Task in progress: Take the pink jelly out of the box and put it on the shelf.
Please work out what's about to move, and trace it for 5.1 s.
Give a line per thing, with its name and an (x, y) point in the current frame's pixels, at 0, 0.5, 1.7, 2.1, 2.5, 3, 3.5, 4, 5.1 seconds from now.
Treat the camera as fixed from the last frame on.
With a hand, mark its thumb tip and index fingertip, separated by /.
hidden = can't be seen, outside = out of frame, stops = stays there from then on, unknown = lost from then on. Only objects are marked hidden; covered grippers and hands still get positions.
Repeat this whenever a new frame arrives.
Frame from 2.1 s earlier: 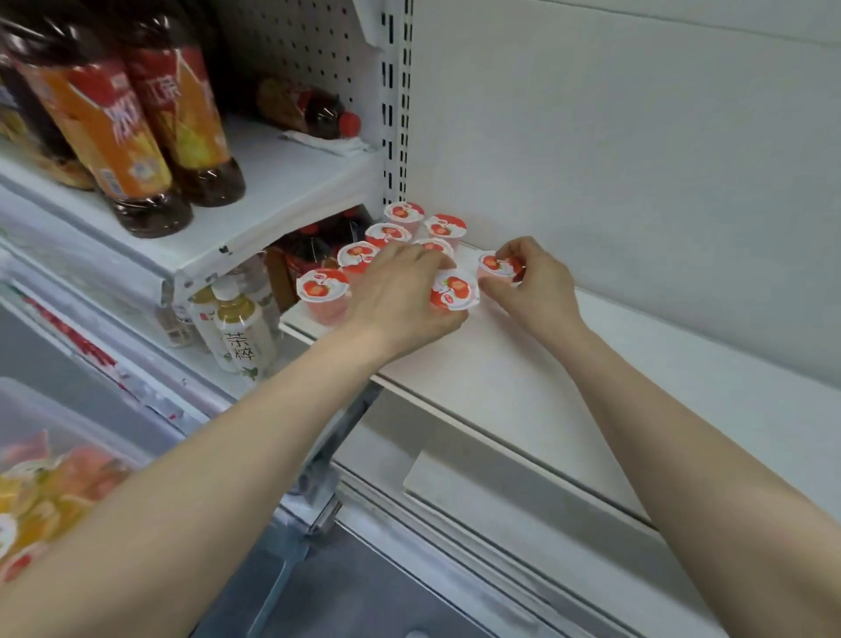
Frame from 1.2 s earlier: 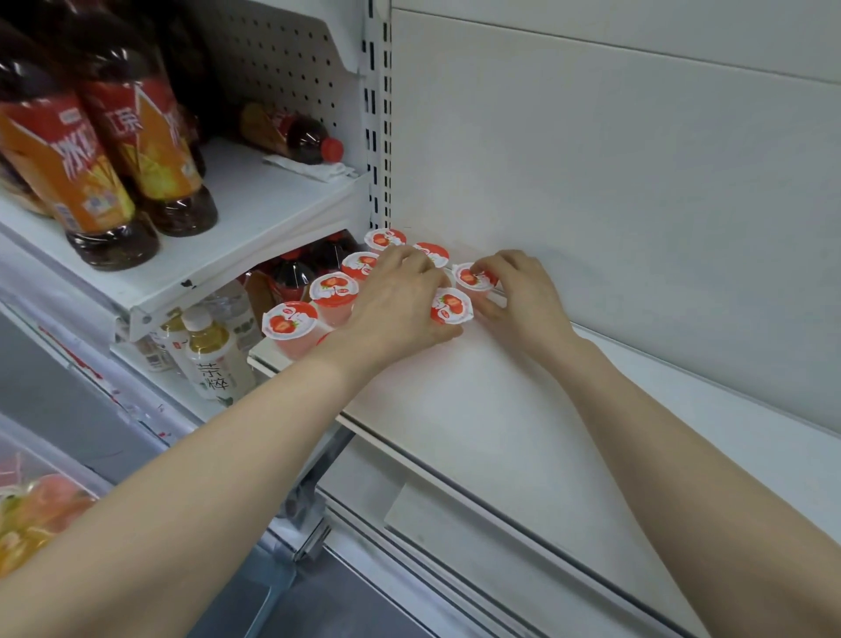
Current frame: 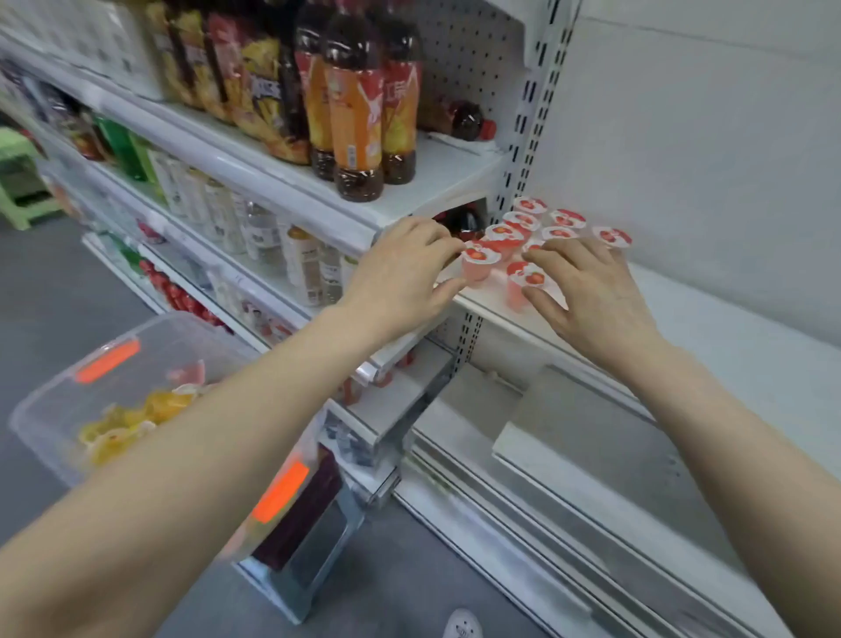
pink jelly cup: hidden (126, 385) (187, 361) (172, 369) (150, 390) (249, 377) (452, 325) (529, 312) (573, 298)
pink jelly cup: hidden hidden hidden (197, 394) (198, 395) (293, 385) (566, 323) (617, 297) (615, 272)
left hand: (468, 277)/(461, 244) (203, 426)/(204, 410) (185, 371)/(184, 361) (173, 386)/(163, 365) (169, 401)/(149, 374) (268, 392)/(261, 354) (470, 355)/(457, 301) (549, 338)/(532, 285) (576, 324)/(563, 279)
right hand: (531, 285)/(532, 257) (288, 427)/(285, 398) (247, 419)/(226, 403) (226, 413)/(225, 395) (217, 419)/(231, 384) (319, 391)/(341, 356) (540, 322)/(567, 308) (585, 307)/(600, 292) (603, 295)/(601, 272)

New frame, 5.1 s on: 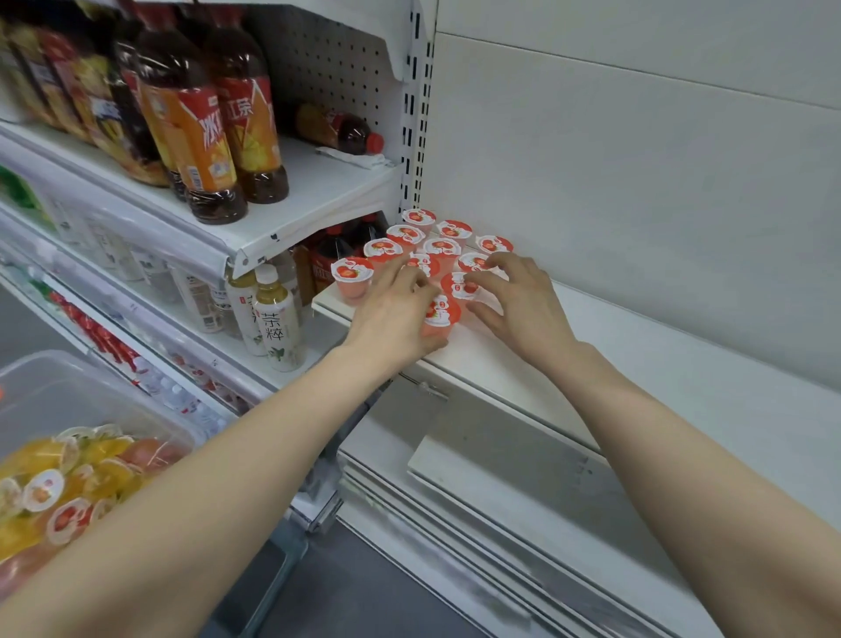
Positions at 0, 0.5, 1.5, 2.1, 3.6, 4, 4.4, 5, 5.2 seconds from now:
pink jelly cup: hidden hidden hidden hidden (153, 394) (358, 343) (462, 278) (481, 246) (490, 247)
pink jelly cup: hidden hidden (97, 463) (110, 459) (224, 402) (462, 367) (555, 297) (536, 264) (535, 261)
left hand: (445, 337)/(433, 292) (348, 315)/(348, 274) outside (28, 522)/(48, 488) (155, 423)/(163, 367) (368, 371)/(364, 309) (472, 298)/(464, 255) (500, 259)/(482, 225) (508, 257)/(489, 229)
right hand: (475, 306)/(474, 282) (415, 306)/(415, 277) (106, 472)/(105, 449) (130, 459)/(121, 445) (224, 410)/(251, 383) (448, 374)/(475, 349) (538, 298)/(555, 284) (523, 271)/(533, 260) (522, 269)/(532, 258)

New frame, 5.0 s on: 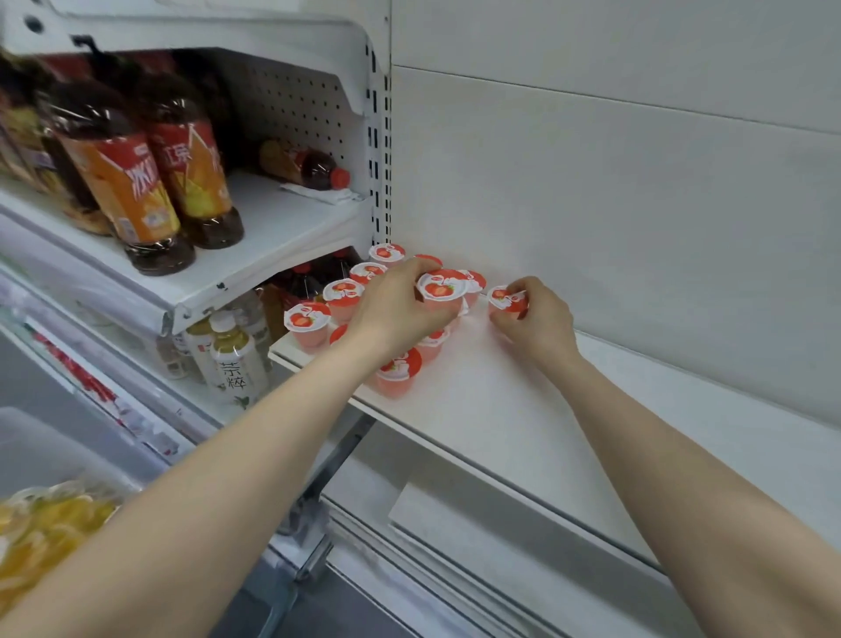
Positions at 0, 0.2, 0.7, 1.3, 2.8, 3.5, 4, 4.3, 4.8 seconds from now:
pink jelly cup: (442, 289) (451, 290) (489, 318) (494, 325) hidden hidden hidden hidden hidden
pink jelly cup: hidden hidden hidden hidden hidden hidden (121, 526) (129, 531) (103, 540)
pink jelly cup: hidden hidden hidden hidden outside outside (52, 459) (68, 458) (59, 478)
left hand: (460, 304)/(443, 266) (470, 301)/(451, 270) (496, 327)/(485, 303) (505, 336)/(484, 309) outside outside (120, 521)/(112, 508) (125, 528)/(119, 503) (107, 556)/(109, 509)
right hand: (495, 309)/(507, 296) (494, 307)/(505, 294) (533, 309)/(530, 280) (537, 305)/(538, 276) outside/(11, 570) outside (60, 474)/(91, 433) (73, 473)/(100, 435) (64, 491)/(91, 440)

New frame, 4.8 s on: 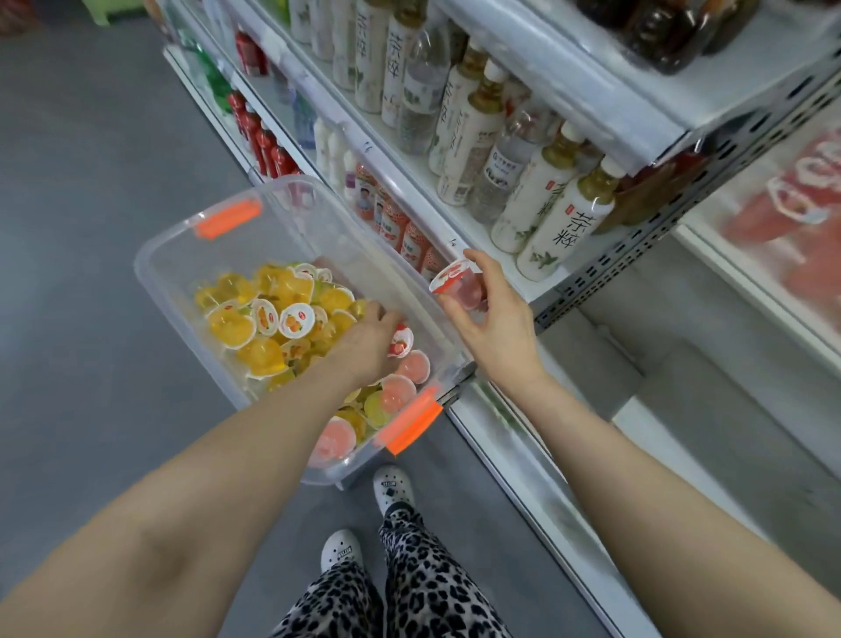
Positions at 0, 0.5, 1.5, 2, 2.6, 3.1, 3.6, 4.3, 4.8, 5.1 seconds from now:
pink jelly cup: (398, 342) (389, 289) outside outside outside outside outside stops
pink jelly cup: (460, 285) (522, 306) outside outside outside outside stops
left hand: (402, 358)/(401, 316) (411, 310)/(392, 265) outside outside outside outside outside (316, 337)/(310, 314) (299, 358)/(295, 342) (300, 356)/(295, 340)
right hand: (442, 297)/(467, 253) (497, 312)/(534, 277) outside outside outside outside outside (438, 358)/(439, 332) (315, 435)/(353, 419) (318, 448)/(348, 429)

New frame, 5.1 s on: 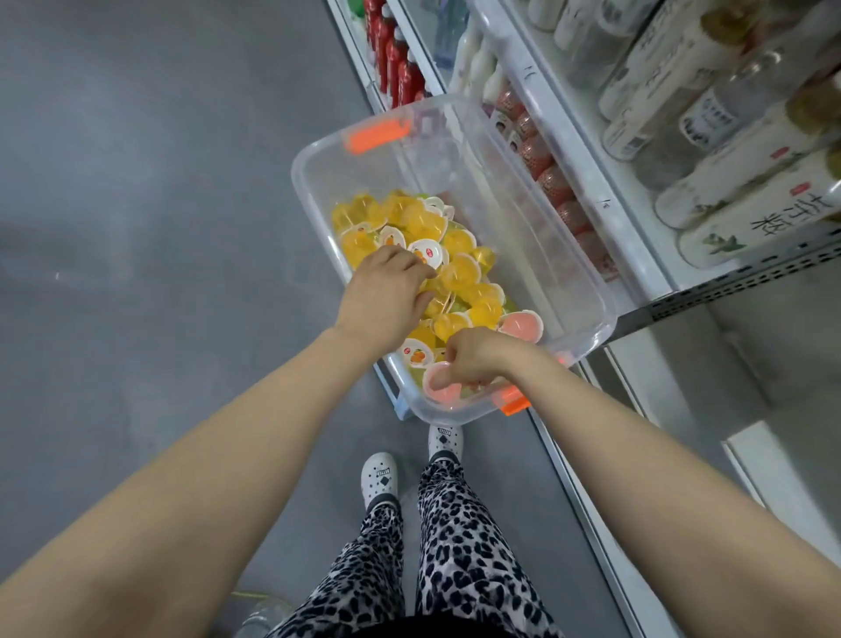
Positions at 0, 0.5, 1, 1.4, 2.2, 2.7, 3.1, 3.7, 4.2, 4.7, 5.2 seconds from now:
pink jelly cup: (520, 328) (520, 328) (520, 328) (525, 321) (698, 308) outside outside outside outside outside outside
pink jelly cup: (442, 383) (568, 253) (593, 253) (594, 255) outside outside outside outside outside outside outside
left hand: (429, 295)/(425, 276) (451, 308)/(452, 273) (540, 329)/(524, 304) (526, 317)/(514, 294) (724, 378)/(710, 293) outside outside outside outside outside outside
right hand: (429, 387)/(456, 376) (547, 274)/(563, 240) (576, 272)/(601, 237) (576, 274)/(602, 240) outside outside outside outside outside outside outside

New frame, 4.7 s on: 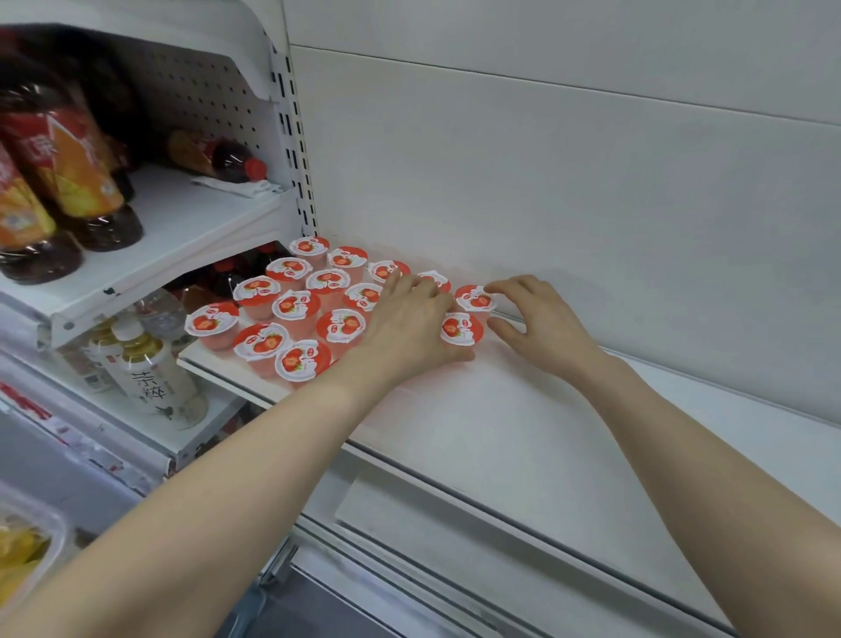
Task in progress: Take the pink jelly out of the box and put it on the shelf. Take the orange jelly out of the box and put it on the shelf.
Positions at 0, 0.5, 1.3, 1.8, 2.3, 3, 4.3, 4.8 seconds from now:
pink jelly cup: (33, 634) (33, 634) (33, 634) (33, 634) (11, 637) outside outside outside
left hand: (476, 352)/(454, 308) (399, 345)/(393, 298) outside outside outside outside outside outside
right hand: (495, 321)/(489, 292) (469, 334)/(469, 303) outside outside/(13, 632) (7, 624)/(27, 601) outside outside outside

